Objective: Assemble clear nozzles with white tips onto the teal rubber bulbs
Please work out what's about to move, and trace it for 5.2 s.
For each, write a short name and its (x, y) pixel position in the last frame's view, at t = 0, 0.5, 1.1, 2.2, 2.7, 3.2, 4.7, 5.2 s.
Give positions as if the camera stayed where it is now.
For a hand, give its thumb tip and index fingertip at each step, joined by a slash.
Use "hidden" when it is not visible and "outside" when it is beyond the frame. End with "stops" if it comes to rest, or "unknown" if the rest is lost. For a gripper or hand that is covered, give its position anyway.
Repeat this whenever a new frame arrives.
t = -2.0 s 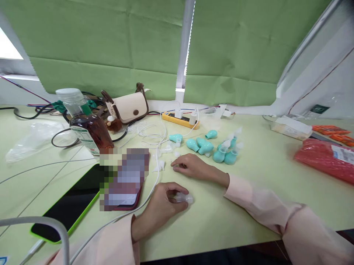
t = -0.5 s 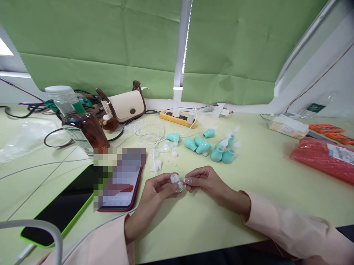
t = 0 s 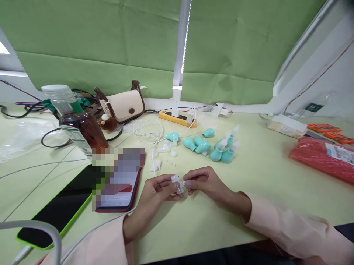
teal rubber bulb: (202, 147) (202, 147) (202, 147) (202, 147) (202, 147) (201, 148) (197, 189) (197, 186)
left hand: (182, 184)/(181, 179) (183, 186)/(180, 180) (184, 185)/(181, 181) (181, 182)/(187, 176) (184, 188)/(183, 179) (182, 186)/(184, 179) (182, 186)/(180, 180) (183, 193)/(187, 186)
right hand: (186, 185)/(182, 181) (186, 191)/(185, 186) (188, 189)/(181, 188) (184, 195)/(180, 189) (190, 179)/(184, 167) (210, 149)/(198, 145) (188, 195)/(187, 184) (190, 193)/(190, 187)

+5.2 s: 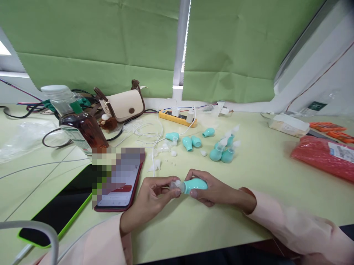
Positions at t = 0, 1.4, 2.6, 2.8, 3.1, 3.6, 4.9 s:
clear plastic nozzle: (178, 186) (172, 180) (173, 181) (173, 181) (173, 184) (172, 183) (177, 195)
teal rubber bulb: (196, 186) (188, 191) (165, 199) (165, 201) (165, 201) (165, 199) (169, 200)
left hand: (182, 193)/(187, 186) (179, 188)/(179, 185) (180, 186)/(182, 185) (180, 187)/(179, 182) (181, 189)/(177, 194) (180, 188)/(175, 187) (182, 202)/(178, 209)
right hand: (189, 193)/(189, 187) (191, 188)/(180, 189) (184, 143)/(182, 137) (186, 147)/(182, 139) (183, 148)/(179, 141) (175, 155)/(173, 154) (192, 194)/(184, 181)

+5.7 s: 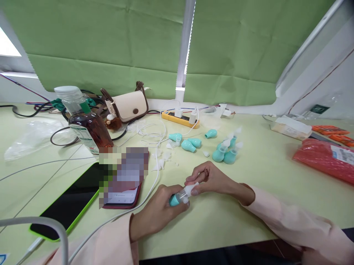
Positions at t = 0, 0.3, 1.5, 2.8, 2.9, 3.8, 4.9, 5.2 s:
clear plastic nozzle: (183, 197) (185, 197) (251, 145) stops
teal rubber bulb: (175, 200) (177, 203) (245, 152) stops
white cone tip: (191, 189) (192, 191) (256, 140) stops
left hand: (189, 203)/(184, 210) (192, 209)/(187, 208) (182, 191)/(188, 195) (184, 188)/(185, 185) (185, 188)/(185, 185) (187, 193)/(189, 188) (182, 191)/(192, 193) (179, 190)/(189, 177)
right hand: (193, 196)/(191, 185) (196, 195)/(190, 183) (255, 131)/(256, 122) (183, 181)/(181, 185) (183, 182)/(181, 184) (185, 182)/(191, 185) (187, 188)/(183, 186) (186, 188)/(184, 187)

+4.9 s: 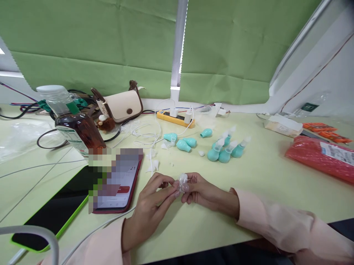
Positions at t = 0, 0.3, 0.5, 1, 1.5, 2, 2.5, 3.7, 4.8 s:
clear plastic nozzle: (183, 184) (181, 183) (182, 183) (181, 185) (181, 186) (179, 183) (176, 187) (174, 185) (176, 192)
teal rubber bulb: (183, 146) (183, 146) (183, 146) (183, 146) (183, 146) (183, 146) (181, 145) (196, 185) (195, 189)
left hand: (176, 193)/(185, 194) (172, 192)/(182, 178) (173, 193)/(186, 180) (175, 192)/(187, 187) (179, 187)/(186, 179) (178, 184)/(182, 171) (180, 192)/(176, 185) (179, 189)/(178, 186) (180, 198)/(183, 189)
right hand: (180, 189)/(177, 187) (180, 189)/(178, 188) (180, 188)/(180, 187) (180, 194)/(185, 188) (179, 196)/(185, 188) (178, 191)/(179, 182) (185, 150)/(178, 138) (194, 194)/(191, 181) (189, 202)/(187, 184)

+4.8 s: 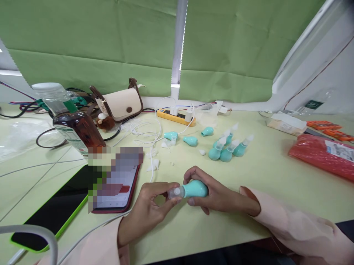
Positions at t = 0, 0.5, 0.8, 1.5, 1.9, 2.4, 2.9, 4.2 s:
clear plastic nozzle: (176, 192) (177, 197) (175, 190) (168, 184) (169, 182) (177, 191) (178, 197) (210, 136)
teal rubber bulb: (196, 189) (194, 193) (193, 191) (162, 200) (159, 191) (166, 198) (168, 203) (206, 144)
white cone tip: (164, 145) (164, 145) (164, 145) (164, 145) (172, 159) (187, 185) (186, 194) (213, 129)
left hand: (181, 199)/(184, 189) (184, 201)/(188, 196) (182, 197)/(181, 184) (173, 184)/(174, 185) (176, 186)/(174, 186) (184, 196)/(184, 193) (184, 201)/(186, 201) (174, 195)/(184, 184)
right hand: (190, 203)/(187, 183) (192, 206)/(185, 187) (193, 202)/(183, 185) (166, 150)/(167, 143) (167, 147)/(167, 144) (194, 190)/(186, 185) (195, 196)/(185, 195) (212, 126)/(214, 131)

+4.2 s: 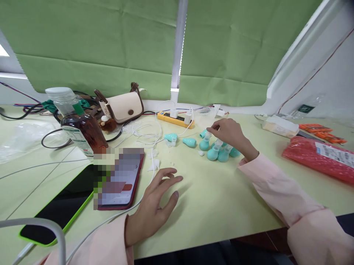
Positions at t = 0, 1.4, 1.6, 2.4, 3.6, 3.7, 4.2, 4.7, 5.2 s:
clear plastic nozzle: (174, 141) (172, 181) (173, 181) (175, 181) (174, 182) (174, 182) (174, 182) (174, 181) (177, 186)
left hand: (175, 192)/(184, 181) (175, 180)/(175, 171) (175, 182)/(172, 173) (180, 186)/(175, 172) (177, 184)/(173, 173) (177, 182)/(173, 173) (177, 183)/(173, 174) (176, 181)/(173, 171) (182, 188)/(180, 174)
right hand: (210, 129)/(212, 133) (181, 189)/(177, 182) (179, 174)/(174, 158) (184, 187)/(182, 180) (182, 192)/(178, 183) (182, 191)/(178, 182) (181, 192)/(177, 181) (183, 188)/(176, 177) (179, 188)/(172, 180)

